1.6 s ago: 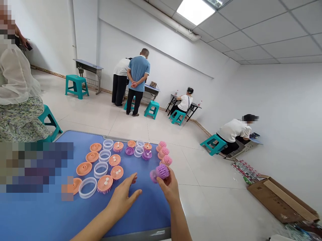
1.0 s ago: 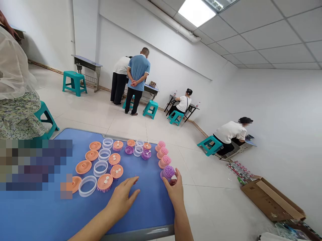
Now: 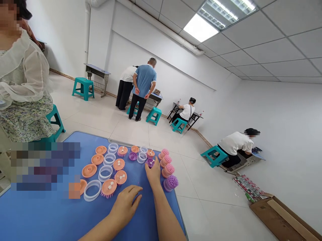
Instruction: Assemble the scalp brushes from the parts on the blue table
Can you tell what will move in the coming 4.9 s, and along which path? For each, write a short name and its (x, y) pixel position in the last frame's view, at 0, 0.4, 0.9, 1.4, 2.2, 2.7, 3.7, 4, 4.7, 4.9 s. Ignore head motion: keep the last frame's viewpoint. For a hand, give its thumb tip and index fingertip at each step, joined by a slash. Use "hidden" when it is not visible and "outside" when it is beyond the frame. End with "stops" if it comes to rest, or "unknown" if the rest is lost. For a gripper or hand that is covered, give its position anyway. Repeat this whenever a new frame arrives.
purple bristle head: (150, 162) (153, 170) (155, 170) (154, 173) (151, 180) (148, 178) (147, 181) (146, 184) stops
clear plastic brush body: (142, 157) (142, 157) (140, 164) (137, 174) (133, 184) (135, 180) (136, 182) (136, 185) (136, 187) (137, 188)
left hand: (139, 195)/(144, 191) (143, 170)/(144, 161) unknown
right hand: (147, 163)/(154, 156) (148, 171)/(156, 163) (150, 170)/(157, 163) (149, 177)/(156, 166) (148, 194)/(151, 175) (144, 189)/(147, 171) (141, 191)/(143, 173) (141, 193)/(143, 177) (144, 194)/(143, 181) (144, 192)/(143, 180)

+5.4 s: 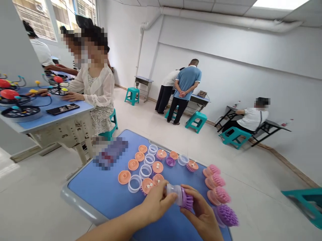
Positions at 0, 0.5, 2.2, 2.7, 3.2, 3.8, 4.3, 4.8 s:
purple bristle head: (187, 199) (190, 197) (188, 197) (191, 195) (189, 195) (202, 191) (206, 190) (207, 191)
clear plastic brush body: (174, 194) (177, 195) (177, 195) (177, 194) (176, 194) (193, 181) (201, 178) (200, 179)
left hand: (176, 194)/(173, 195) (178, 202)/(176, 188) (175, 202)/(179, 188) unknown
right hand: (182, 209)/(184, 192) (186, 203)/(184, 187) (190, 206)/(186, 184) (190, 207)/(183, 187) (191, 204)/(184, 187) (205, 190)/(198, 181) (213, 189)/(207, 184) (212, 188)/(207, 183)

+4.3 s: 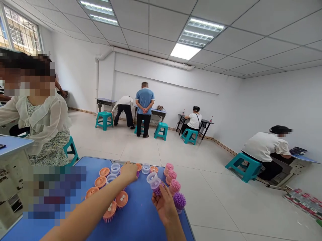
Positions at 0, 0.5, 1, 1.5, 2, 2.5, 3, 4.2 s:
purple bristle head: (158, 189) (158, 189) (156, 189) (154, 190) (153, 190) (152, 192) (152, 193) (151, 195)
clear plastic brush body: (153, 180) (152, 181) (150, 182) (148, 186) (145, 190) (144, 192) (145, 194) (144, 195)
purple round cap: (137, 174) (137, 175) (141, 184) (138, 190) (135, 190) (137, 193) stops
left hand: (140, 171)/(139, 167) (139, 173)/(137, 168) (136, 190)/(142, 177) (137, 197)/(141, 182) (138, 195)/(139, 182) (138, 198)/(138, 182) (138, 199)/(139, 183) (139, 195)/(142, 189)
right hand: (160, 185)/(160, 183) (159, 184)/(158, 183) (156, 186)/(156, 182) (155, 188)/(155, 183) (151, 195)/(152, 184) (149, 198)/(151, 185) (149, 200)/(150, 186) (149, 206)/(148, 189)

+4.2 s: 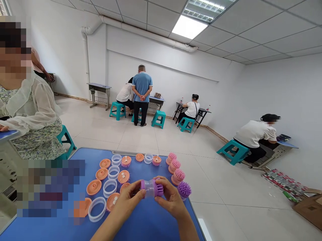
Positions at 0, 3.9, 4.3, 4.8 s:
clear plastic brush body: (150, 189) (153, 196) (155, 196) (153, 192)
purple round cap: (143, 188) (147, 199) (148, 199) (147, 194)
left hand: (146, 190)/(147, 182) (152, 208)/(150, 186) (152, 210)/(150, 189) (149, 203)/(148, 184)

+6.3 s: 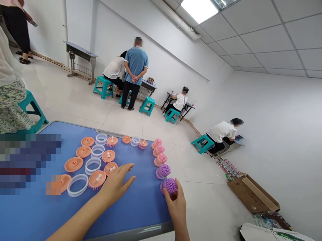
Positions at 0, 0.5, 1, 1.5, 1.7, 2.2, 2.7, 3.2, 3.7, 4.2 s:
pink and orange bristle head: (143, 144) (143, 144) (143, 144) hidden hidden hidden hidden (136, 165) (134, 167) (132, 165)
clear plastic brush body: (135, 141) (135, 141) (135, 141) (135, 141) (134, 142) (134, 143) (136, 161) (124, 161) (120, 161) (119, 160)
left hand: (134, 175)/(135, 165) (133, 175)/(136, 168) (129, 173)/(135, 169) (129, 175)/(135, 171) (130, 174)/(135, 171) (130, 173)/(135, 169) (126, 174)/(131, 158) (130, 166)/(125, 152) (130, 163)/(123, 152) (130, 163)/(122, 152)
right hand: (166, 187)/(174, 178) (176, 192)/(186, 181) (137, 147)/(144, 138) (133, 144)/(140, 135) (133, 144)/(141, 133) (131, 147)/(135, 140) (131, 167)/(134, 156) (131, 176)/(135, 148) (123, 178)/(140, 147) (124, 176)/(135, 151)

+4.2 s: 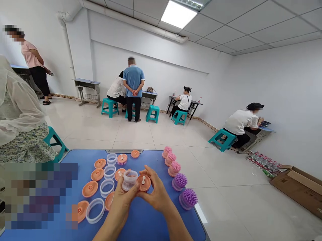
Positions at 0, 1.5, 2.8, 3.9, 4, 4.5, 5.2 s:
pink and orange bristle head: (143, 182) (149, 180) (146, 177) (148, 181) (148, 181) (149, 184) (160, 170)
clear plastic brush body: (129, 179) (138, 183) (136, 182) (139, 184) (140, 185) (141, 186) (155, 164)
left hand: (139, 181)/(131, 170) (140, 187)/(135, 174) (141, 185)/(136, 173) (142, 190)/(138, 174) (142, 190)/(138, 174) (143, 192)/(140, 177) (142, 153)/(141, 147)
right hand: (137, 195)/(144, 167) (145, 190)/(147, 171) (148, 184)/(145, 168) (151, 180)/(146, 170) (149, 183)/(146, 172) (148, 181)/(143, 178) (162, 163)/(160, 164)

